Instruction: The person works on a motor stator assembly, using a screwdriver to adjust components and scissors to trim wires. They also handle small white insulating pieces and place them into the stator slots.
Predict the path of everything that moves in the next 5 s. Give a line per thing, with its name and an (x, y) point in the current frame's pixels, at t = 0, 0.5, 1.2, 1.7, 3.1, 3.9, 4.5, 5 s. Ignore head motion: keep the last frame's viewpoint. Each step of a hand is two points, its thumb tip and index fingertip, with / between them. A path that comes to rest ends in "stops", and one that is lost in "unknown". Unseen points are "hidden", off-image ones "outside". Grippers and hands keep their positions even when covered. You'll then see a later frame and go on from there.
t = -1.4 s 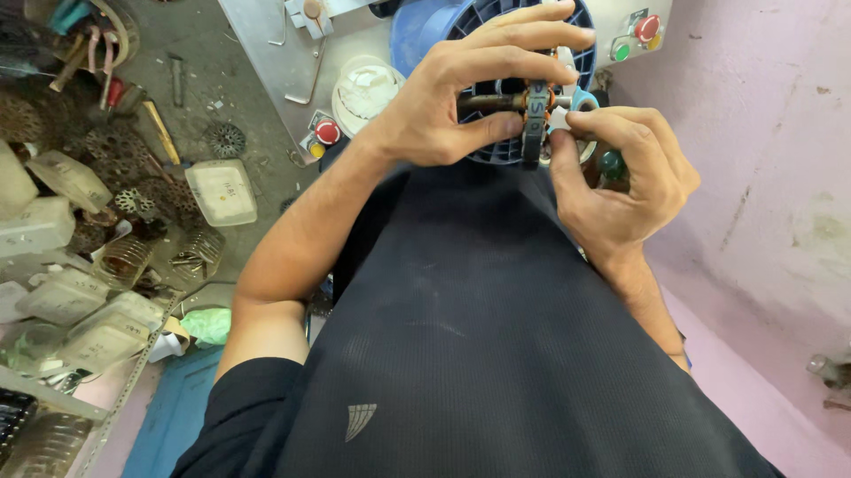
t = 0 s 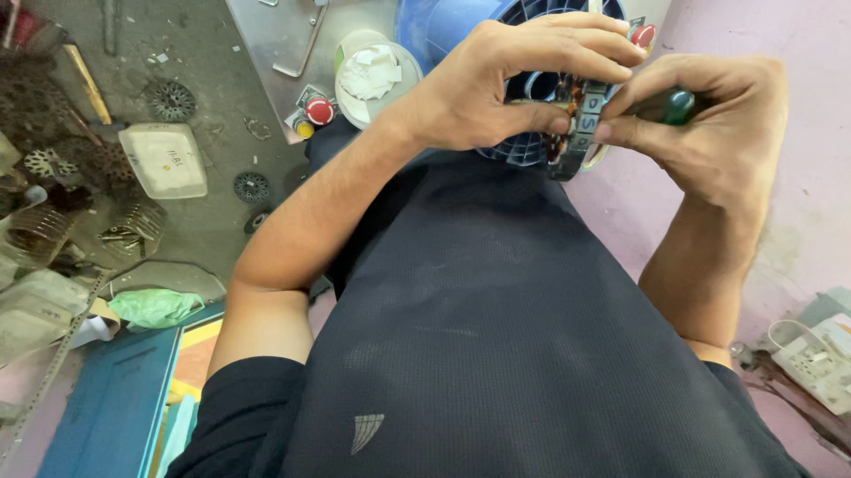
copper-wound stator with shaft: (582, 113) (585, 102) (649, 114) (633, 122) (615, 138) stops
green-handled screwdriver: (665, 109) (648, 118) (679, 191) (648, 214) (658, 162) (659, 180) (659, 195) (639, 222)
blue-handled scissors: (606, 93) (606, 93) (606, 93) (606, 93) (606, 93) (593, 77) (690, 108) (644, 168)
small white insulating piece: hidden hidden hidden hidden hidden hidden (480, 97) (535, 103)
left hand: (568, 140)/(613, 85) (564, 127)/(620, 49) (563, 137)/(627, 45) (571, 131)/(605, 77) (394, 99)/(394, 83) (414, 90)/(417, 74) (482, 97)/(480, 78) (531, 109)/(530, 90)
right hand: (594, 123)/(616, 109) (608, 115)/(645, 72) (642, 161)/(750, 212) (615, 173)/(685, 240) (638, 138)/(630, 124) (568, 148)/(595, 118) (611, 209)/(623, 169) (594, 269)/(584, 201)

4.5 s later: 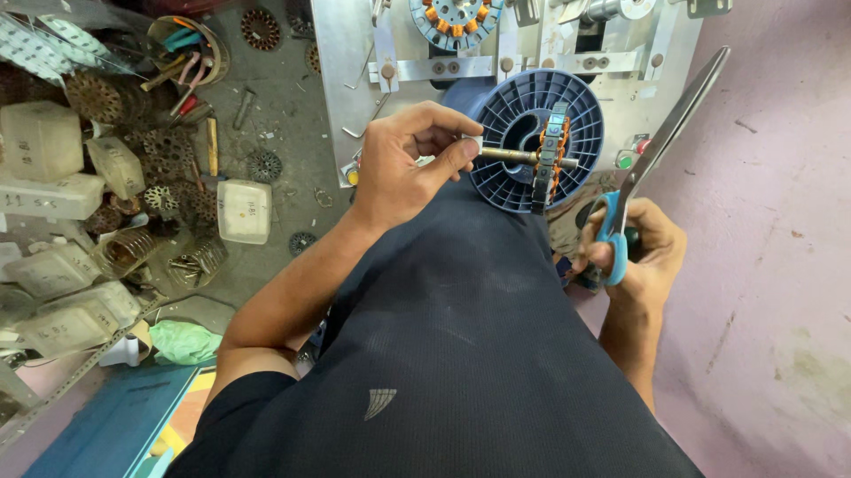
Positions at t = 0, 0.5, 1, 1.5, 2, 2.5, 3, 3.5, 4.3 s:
green-handled screwdriver: (628, 239) (605, 255) (593, 260) (582, 263) (587, 270) (604, 224) (610, 250) (608, 251) (620, 250)
blue-handled scissors: (641, 166) (601, 205) (576, 197) (559, 197) (564, 201) (589, 160) (585, 150) stops
small white insulating piece: (475, 142) (507, 141) (529, 132) (559, 101) (564, 104) (573, 178) (571, 217) (565, 207) (582, 210)
left hand: (475, 142)/(475, 129) (504, 144)/(504, 132) (527, 139)/(530, 116) (551, 112)/(553, 93) (556, 114)/(560, 96) (565, 184)/(568, 163) (568, 220)/(571, 204) (560, 207)/(565, 196) (571, 225)/(576, 207)
right hand: (585, 247)/(599, 218) (564, 289)/(562, 239) (543, 277)/(553, 241) (530, 268)/(545, 238) (535, 272)/(549, 245) (574, 204)/(608, 187) (566, 214)/(585, 207) (569, 210)/(582, 199) (587, 208)/(595, 204)

